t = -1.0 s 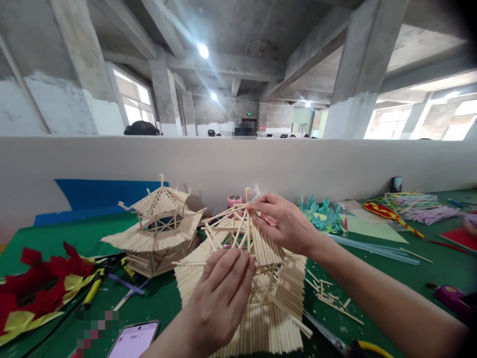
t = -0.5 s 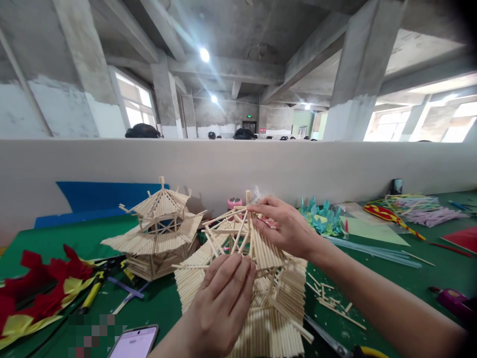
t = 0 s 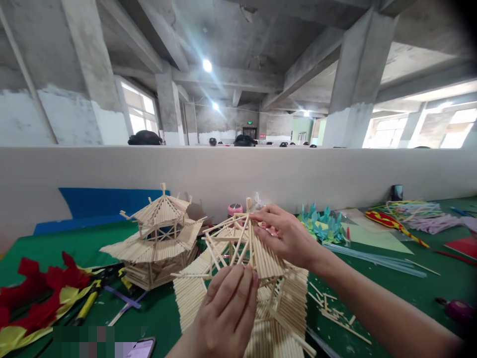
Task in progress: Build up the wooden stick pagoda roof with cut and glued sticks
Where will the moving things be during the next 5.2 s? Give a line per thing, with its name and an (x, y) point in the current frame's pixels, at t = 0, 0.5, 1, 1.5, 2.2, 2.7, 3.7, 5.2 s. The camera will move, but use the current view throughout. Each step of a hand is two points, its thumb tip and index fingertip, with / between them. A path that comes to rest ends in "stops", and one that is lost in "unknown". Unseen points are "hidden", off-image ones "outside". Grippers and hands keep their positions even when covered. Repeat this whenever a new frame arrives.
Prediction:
left hand: (247, 309)/(259, 283) (244, 308)/(257, 284) (243, 307)/(259, 282) (242, 305)/(258, 282) (250, 290)/(261, 280) (256, 285)/(264, 280) (254, 281)/(262, 277) (251, 279)/(259, 280)
right hand: (259, 229)/(247, 219) (259, 230)/(246, 218) (259, 230)/(246, 219) (259, 230)/(246, 224) (259, 230)/(247, 225) (260, 229)/(248, 223) (259, 230)/(248, 223) (301, 245)/(293, 235)

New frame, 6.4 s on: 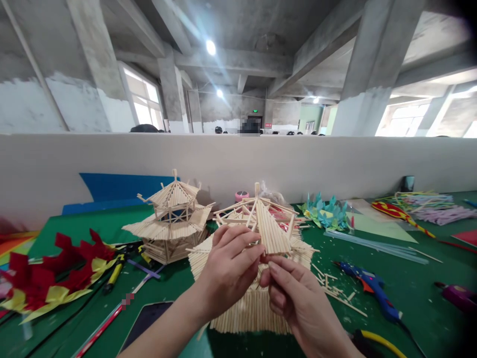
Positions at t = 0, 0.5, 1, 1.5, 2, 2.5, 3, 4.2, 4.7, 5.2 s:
thin wooden stick: (261, 231) (262, 230) (262, 230) (261, 231) (262, 231) (261, 231) (262, 230) (261, 231) (281, 308) outside
left hand: (254, 256)/(265, 252) (255, 258)/(265, 250) (252, 256)/(266, 252) (250, 259)/(266, 251) (250, 258)/(266, 251) (251, 257)/(268, 249) (250, 257)/(267, 248) (245, 264)/(267, 250) unknown
right hand: (268, 262)/(263, 267) (265, 259)/(262, 264) (266, 255)/(264, 259) (265, 255)/(263, 259) (266, 255)/(264, 261) (266, 254)/(265, 263) (264, 257)/(264, 261) (264, 256)/(259, 267) (292, 350)/outside unknown

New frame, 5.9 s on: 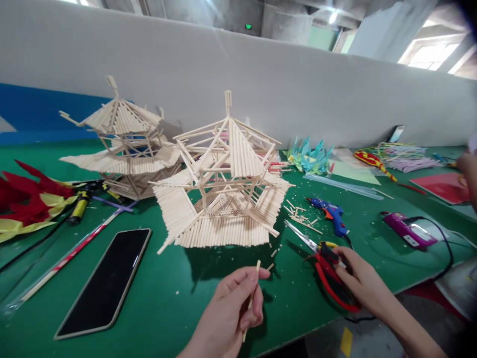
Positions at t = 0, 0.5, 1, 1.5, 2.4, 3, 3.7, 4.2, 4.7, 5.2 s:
thin wooden stick: (251, 300) (247, 278) (240, 291) (236, 290) (241, 294) (237, 296) (235, 300) (232, 294) (236, 294) (233, 300)
scissors with red and yellow handles: (325, 259) (306, 298) (283, 300) (276, 302) (275, 309) (272, 310) (271, 315) (272, 312) stops
left hand: (257, 269)/(268, 276) (253, 276)/(259, 275) (247, 295)/(254, 286) (241, 295)/(254, 292) (236, 302)/(253, 303) (234, 302)/(256, 299) (228, 305)/(247, 308) (226, 303)/(242, 302) (230, 294)/(244, 297) (229, 308)/(248, 317)
right hand: (336, 263)/(329, 254) (317, 338)/(300, 281) (299, 346)/(282, 279) (287, 343)/(274, 283) (281, 343)/(270, 290) (275, 315)/(269, 295) (273, 317)/(267, 302) unknown

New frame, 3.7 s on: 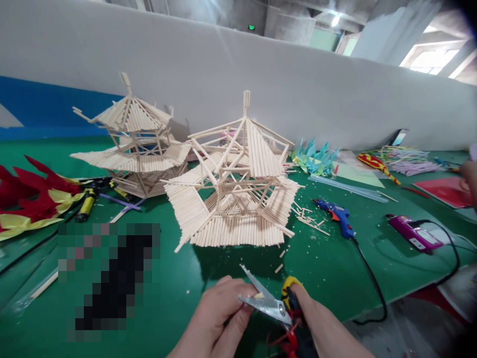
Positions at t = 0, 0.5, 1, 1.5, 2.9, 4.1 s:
thin wooden stick: (255, 298) (253, 293) (256, 293) (257, 298) hidden (245, 282)
scissors with red and yellow handles: (290, 314) (289, 311) (288, 308) (287, 309) (283, 301) (286, 300)
left hand: (248, 304)/(268, 306) (249, 301)/(262, 301) (252, 293)/(264, 296) (254, 306)/(274, 316) unknown

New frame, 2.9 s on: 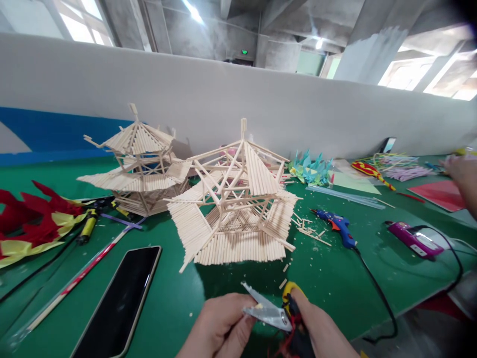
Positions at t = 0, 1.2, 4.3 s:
thin wooden stick: hidden (251, 300) (265, 313)
right hand: (289, 354)/(277, 306) (296, 346)/(286, 312) (282, 349)/(275, 307)

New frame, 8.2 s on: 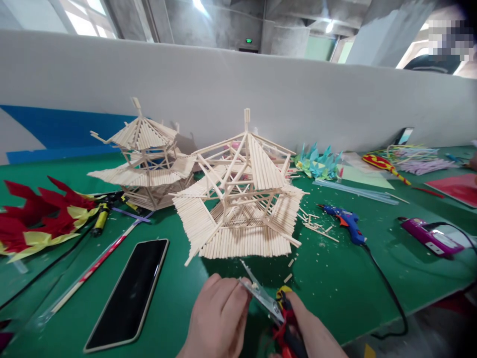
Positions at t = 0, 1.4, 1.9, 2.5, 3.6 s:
thin wooden stick: (252, 286) (248, 291) (251, 315) (248, 313) (248, 295)
scissors with red and yellow handles: (283, 317) (282, 311) (286, 337) (283, 347) (279, 326)
left hand: (243, 298)/(253, 296) (240, 300)/(252, 299) (244, 320)/(259, 329) (242, 320)/(253, 324) (240, 303)/(251, 302)
right hand: (280, 356)/(274, 304) (277, 345)/(272, 304) outside/(279, 331) (271, 354)/(271, 340) outside/(270, 325)

